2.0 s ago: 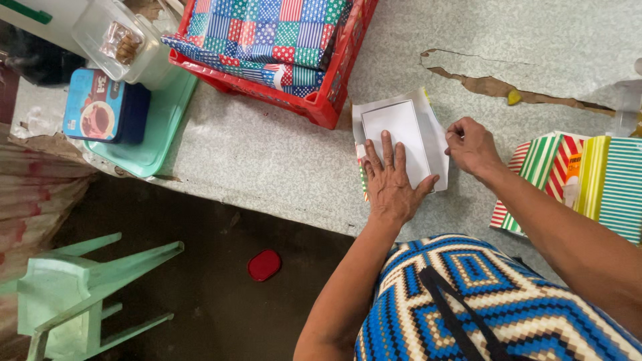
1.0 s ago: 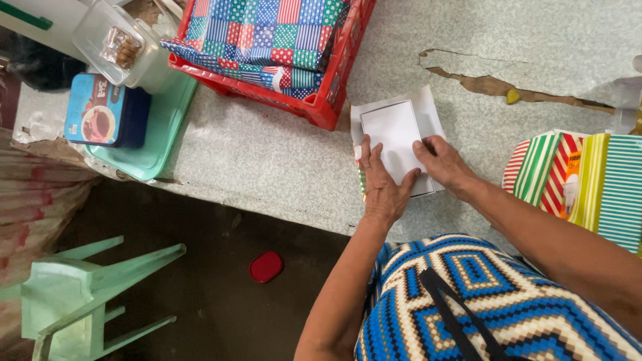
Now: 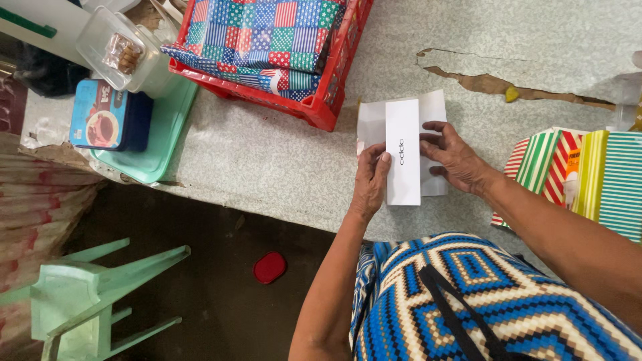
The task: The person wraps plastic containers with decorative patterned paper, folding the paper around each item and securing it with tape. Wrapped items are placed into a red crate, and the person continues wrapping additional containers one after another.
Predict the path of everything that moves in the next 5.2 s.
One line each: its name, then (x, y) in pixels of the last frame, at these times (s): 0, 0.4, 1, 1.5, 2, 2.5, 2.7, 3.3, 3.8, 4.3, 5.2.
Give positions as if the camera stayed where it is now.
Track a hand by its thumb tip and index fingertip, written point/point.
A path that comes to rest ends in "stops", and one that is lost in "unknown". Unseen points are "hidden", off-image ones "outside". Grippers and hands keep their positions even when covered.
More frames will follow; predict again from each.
white Oppo phone box: (402, 151) (404, 152) (399, 147) (398, 148) (399, 146) (399, 146) (401, 145) (400, 145) (400, 146) (395, 145) (393, 142)
left hand: (387, 155)/(387, 146) (372, 156)/(371, 145) (373, 171)/(358, 159) (368, 155)/(361, 149) (383, 159)/(382, 151) (432, 186)/(407, 155) (435, 187)/(408, 154) (433, 184)/(408, 153) (433, 184)/(408, 154) (428, 183)/(406, 155) (432, 189)/(404, 151)
right hand: (423, 144)/(425, 128) (418, 150)/(421, 136) (424, 154)/(427, 143) (415, 160)/(426, 142) (412, 161)/(426, 144) (416, 162)/(422, 147) (445, 147)/(441, 141) (432, 152)/(449, 139) (442, 140)/(450, 141) (432, 138)/(439, 138) (416, 148)/(417, 148)

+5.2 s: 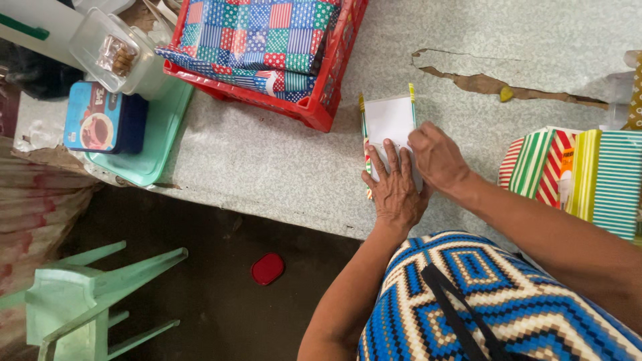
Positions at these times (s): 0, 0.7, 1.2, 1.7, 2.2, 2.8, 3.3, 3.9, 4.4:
white Oppo phone box: (390, 140) (398, 149) (390, 106) (402, 156) (402, 152) (401, 60) outside outside outside
multicolor striped wrapping paper: (390, 140) (396, 145) (390, 102) (401, 151) (401, 148) (399, 55) outside outside outside
left hand: (430, 187)/(401, 149) (382, 159)/(356, 148) (358, 131)/(369, 127) (374, 163)/(362, 158) (383, 158)/(372, 153) (374, 73)/(349, 68) outside outside outside
right hand: (414, 145)/(415, 145) (435, 141)/(431, 129) (441, 121)/(423, 115) (429, 158)/(427, 139) (420, 147)/(421, 133) (474, 58)/(449, 55) (403, 105)/(411, 81) stops

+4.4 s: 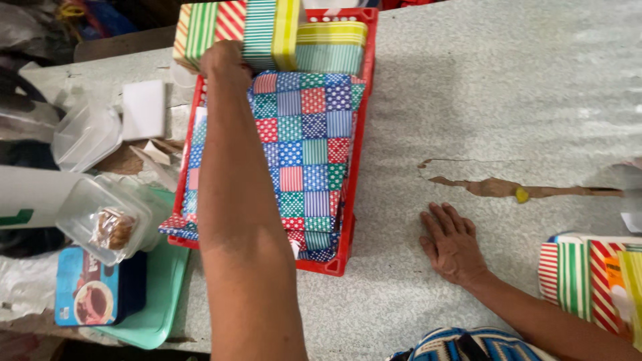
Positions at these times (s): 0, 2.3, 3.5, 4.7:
white Oppo phone box: (238, 35) (301, 92) hidden hidden
multicolor striped wrapping paper: (237, 35) (301, 92) hidden hidden
gold dotted wrapping paper: hidden outside (430, 276) (435, 280)
clear plastic container: hidden outside (429, 274) (432, 278)
left hand: (239, 45)/(220, 66) (497, 285)/(481, 274) (418, 288)/(390, 271) (429, 287)/(419, 269)
right hand: (423, 240)/(426, 214) outside (452, 261)/(450, 237) (439, 274)/(428, 263)

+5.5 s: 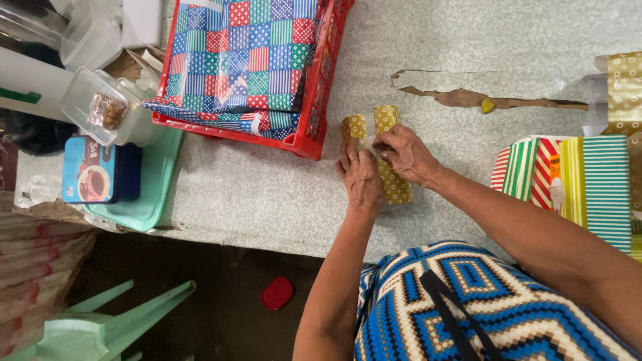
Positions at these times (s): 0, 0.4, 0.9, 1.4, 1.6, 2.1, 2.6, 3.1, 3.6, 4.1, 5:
gold dotted wrapping paper: (378, 157) (377, 157) (379, 157) (379, 156) (380, 156) (379, 156) (379, 157) (382, 157) (396, 157) stops
left hand: (374, 162)/(369, 153) (379, 155)/(371, 149) (379, 153)/(376, 150) (379, 150)/(377, 148) (367, 152)/(363, 147) (377, 160)/(368, 158) (381, 153)/(375, 154) (387, 156)/(383, 151) (405, 166)/(385, 149) stops
right hand: (381, 154)/(376, 145) (381, 158)/(375, 148) (381, 159)/(380, 148) (386, 157)/(385, 152) (388, 148)/(387, 143) (394, 149)/(387, 141) (384, 160)/(383, 142) (392, 154)/(384, 142) (433, 148)/(438, 140) (448, 151)/(451, 141) (405, 152)/(413, 142)

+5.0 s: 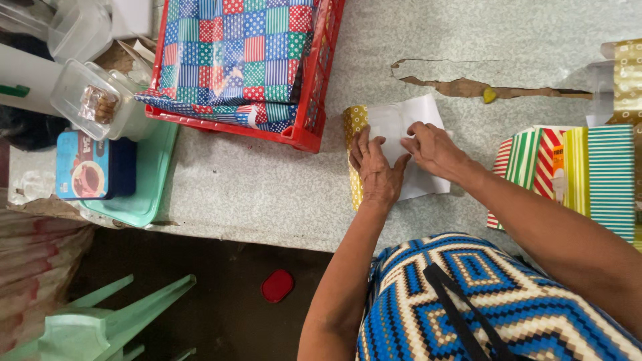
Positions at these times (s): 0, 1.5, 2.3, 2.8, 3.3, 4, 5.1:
left hand: (408, 160)/(384, 139) (376, 138)/(375, 128) (371, 137)/(375, 126) (352, 128)/(351, 124) (357, 146)/(349, 128) (346, 149)/(341, 134) (344, 149)/(341, 139)
right hand: (404, 144)/(412, 133) (385, 146)/(407, 130) (385, 146)/(407, 129) (386, 146)/(411, 126) (388, 146)/(407, 132) (393, 147)/(407, 128) (385, 169)/(379, 148)

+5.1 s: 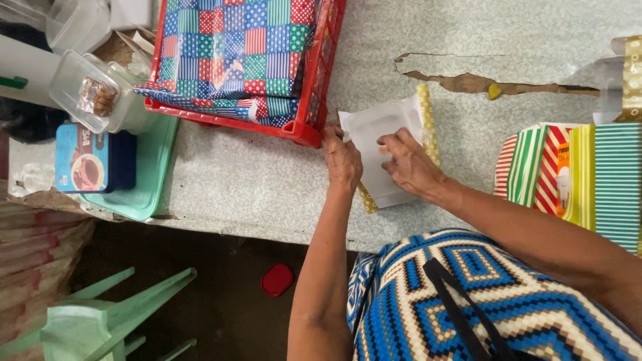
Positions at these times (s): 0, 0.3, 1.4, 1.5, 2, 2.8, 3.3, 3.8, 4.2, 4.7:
left hand: (345, 145)/(341, 134) (357, 138)/(350, 133) (366, 145)/(357, 133) (366, 147)/(357, 132) (353, 149)/(356, 133) (370, 157)/(363, 132) (384, 152)/(365, 132) (387, 161)/(376, 135) (397, 163)/(396, 134) (398, 134)/(383, 100)
right hand: (386, 165)/(379, 143) (390, 166)/(389, 139) (390, 161)/(403, 128) (389, 162)/(403, 130) (392, 156)/(403, 130) (391, 157)/(403, 129) (392, 158)/(402, 129) (393, 158)/(400, 131) (392, 154)/(400, 128) (419, 132)/(424, 118)

